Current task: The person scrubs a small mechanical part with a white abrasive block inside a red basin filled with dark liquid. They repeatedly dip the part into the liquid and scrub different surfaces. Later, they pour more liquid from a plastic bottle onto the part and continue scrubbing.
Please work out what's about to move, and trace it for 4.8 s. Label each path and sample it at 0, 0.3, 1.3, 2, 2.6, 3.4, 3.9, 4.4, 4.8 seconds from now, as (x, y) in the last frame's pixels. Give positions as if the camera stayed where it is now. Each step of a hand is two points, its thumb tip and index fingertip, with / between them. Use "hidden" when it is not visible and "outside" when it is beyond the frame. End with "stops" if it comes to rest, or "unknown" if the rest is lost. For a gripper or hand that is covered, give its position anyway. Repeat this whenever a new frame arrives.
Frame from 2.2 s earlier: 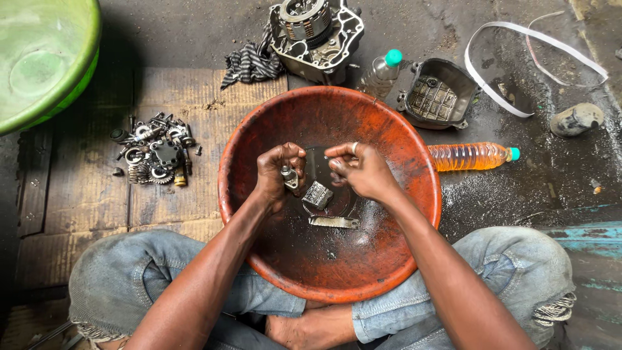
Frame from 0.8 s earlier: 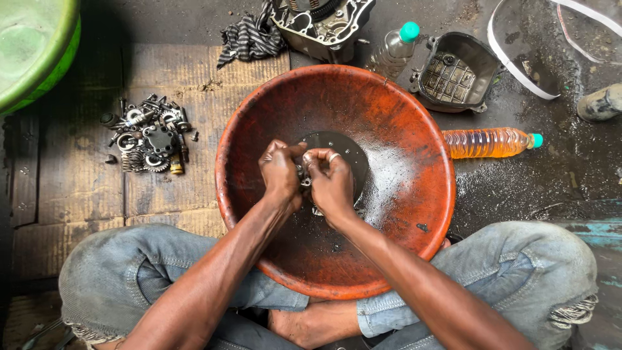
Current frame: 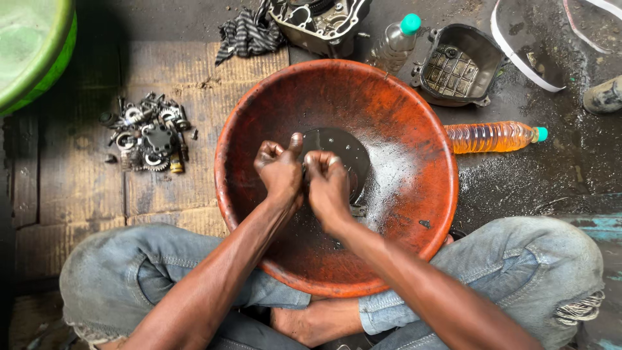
small metal engine part: (304, 173) (302, 173) (295, 173) (298, 185) (301, 185) (317, 169) (318, 168) (326, 173) (325, 173)
left hand: (295, 137)/(284, 157) (294, 136)/(283, 158) (267, 124)/(297, 155) (281, 133)/(305, 171) (281, 129)/(315, 167) (319, 183)/(300, 162) (306, 170)/(307, 169) (309, 170)/(314, 162) (309, 170)/(312, 167)
right hand: (310, 165)/(308, 165) (310, 163)/(310, 164) (323, 146)/(321, 145) (316, 180)/(302, 185) (325, 165)/(312, 170) (325, 161)/(323, 161) (329, 155)/(328, 160) (329, 156)/(321, 161) (335, 155)/(322, 160)

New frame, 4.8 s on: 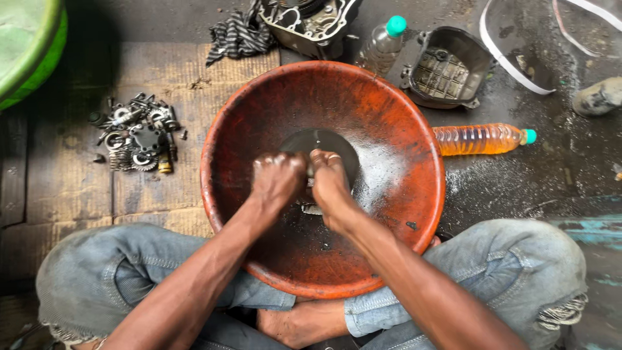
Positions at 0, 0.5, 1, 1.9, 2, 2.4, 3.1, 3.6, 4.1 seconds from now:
small metal engine part: (310, 173) (311, 171) (289, 168) (278, 155) (277, 155) (294, 168) (292, 168) (286, 164) (289, 163)
clear, nearly empty plastic bottle with teal cap: (383, 48) (383, 48) (383, 48) (383, 65) (388, 68) (410, 108) (411, 114) (411, 115) (421, 114)
left hand: (296, 170)/(299, 167) (295, 167)/(300, 162) (313, 177)/(300, 174) (270, 125)/(289, 145) (269, 127)/(285, 147) (279, 139)/(302, 153) (279, 138)/(297, 152) (266, 130)/(290, 148) (280, 141)/(289, 145)
right hand: (319, 155)/(307, 160) (310, 147)/(304, 148) (336, 180)/(341, 182) (407, 38)/(372, 59) (397, 37)/(383, 51) (374, 128)/(389, 99) (371, 136)/(391, 105) (378, 136)/(400, 105) (384, 135)/(405, 105)

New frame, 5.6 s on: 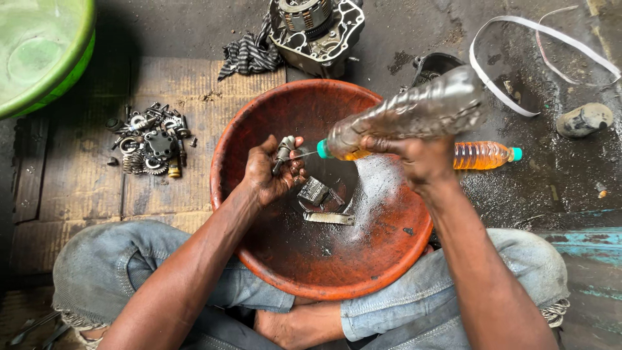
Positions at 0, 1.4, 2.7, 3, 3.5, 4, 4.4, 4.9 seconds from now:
small metal engine part: (284, 153) (289, 156) (287, 161) (290, 162) (294, 157) (293, 142) (276, 125) (293, 126)
clear, nearly empty plastic bottle with teal cap: (406, 115) (416, 111) (422, 103) (421, 106) (424, 105) (425, 83) (396, 57) (399, 71)
left hand: (272, 135)/(300, 141) (284, 139)/(301, 143) (286, 139)/(293, 150) (284, 144)/(298, 159) (293, 160)/(300, 164) (309, 140)/(309, 143) (297, 118)/(297, 127) (304, 132)/(302, 130)
right hand: (382, 126)/(397, 99) (390, 125)/(404, 102) (387, 123)/(407, 100) (385, 128)/(404, 102) (387, 129)/(407, 101) (430, 72)/(412, 78) (415, 40)/(388, 52) (400, 97)/(388, 104)

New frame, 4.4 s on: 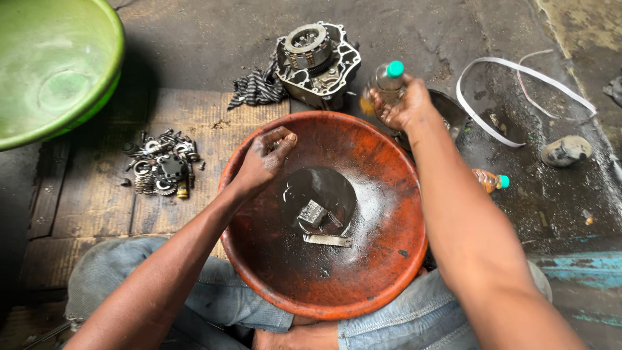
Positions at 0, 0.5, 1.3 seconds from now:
small metal engine part: (275, 146) (290, 147) (284, 146)
left hand: (294, 140)/(294, 149) (300, 152)/(298, 150) (283, 149)/(284, 139)
right hand: (402, 75)/(379, 85) (389, 124)/(379, 130) (351, 186)/(357, 175)

